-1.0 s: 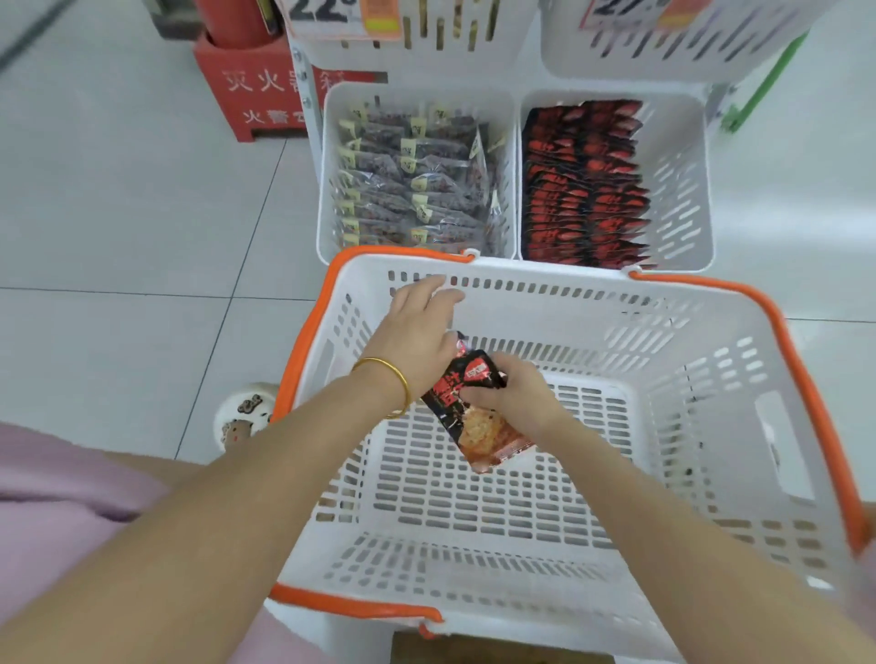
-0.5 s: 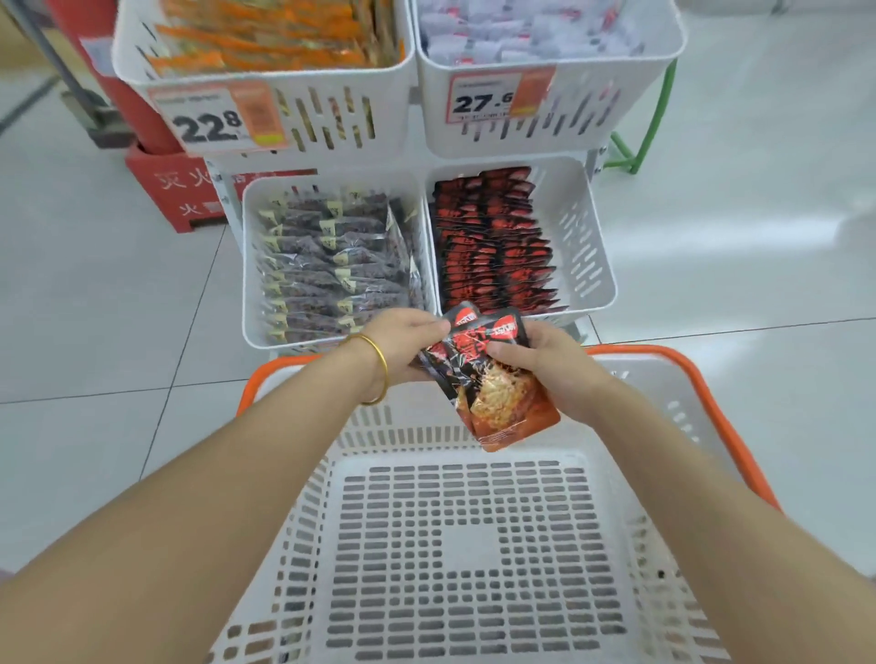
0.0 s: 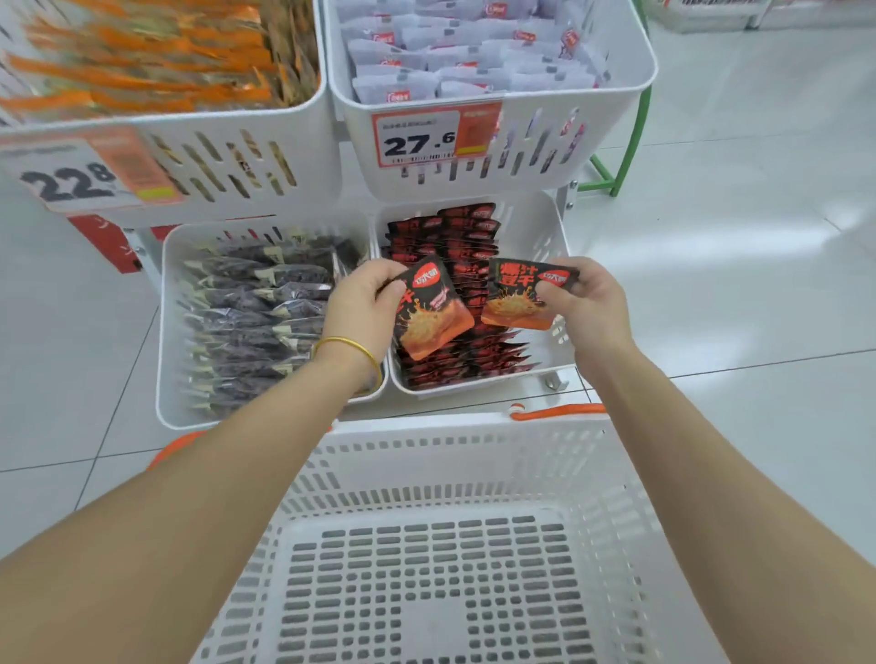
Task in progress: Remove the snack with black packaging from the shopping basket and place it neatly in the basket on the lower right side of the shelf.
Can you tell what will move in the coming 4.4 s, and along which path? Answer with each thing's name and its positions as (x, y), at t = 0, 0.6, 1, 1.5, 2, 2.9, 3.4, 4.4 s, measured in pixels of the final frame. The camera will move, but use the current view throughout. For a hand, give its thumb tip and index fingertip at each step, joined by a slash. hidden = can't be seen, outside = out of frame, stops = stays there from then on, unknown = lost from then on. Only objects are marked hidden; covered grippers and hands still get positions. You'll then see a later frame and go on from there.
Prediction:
black and orange snack packet: (524, 294) (510, 311) (508, 320) (491, 320) hidden hidden hidden hidden
black and orange snack packet: (428, 308) (447, 305) (450, 327) (445, 329) hidden hidden hidden hidden
left hand: (395, 283)/(413, 279) (428, 282)/(444, 279) (424, 322)/(445, 303) (424, 321)/(440, 315) (448, 308)/(436, 264) (443, 312)/(433, 273) (457, 330)/(449, 291) (456, 303)/(441, 256)
right hand: (540, 290)/(546, 270) (530, 311)/(529, 293) (524, 316)/(529, 304) (500, 310)/(512, 310) (475, 301)/(478, 265) (474, 308)/(475, 271) (474, 308)/(475, 270) (473, 300)/(476, 265)

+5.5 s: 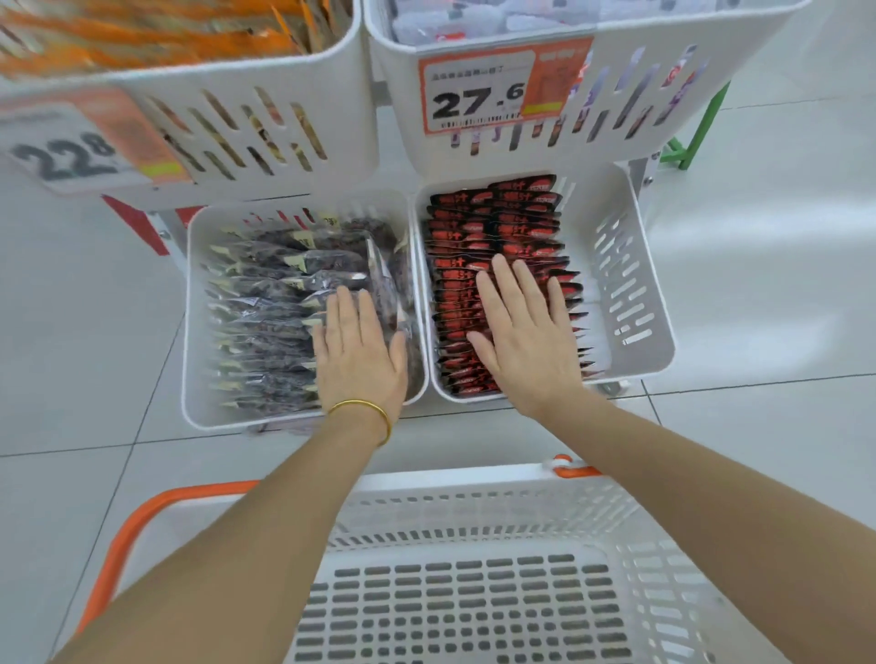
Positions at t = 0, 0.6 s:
left hand: (394, 327)/(356, 285) (389, 295)/(360, 250)
right hand: (474, 329)/(489, 283) (440, 343)/(462, 295)

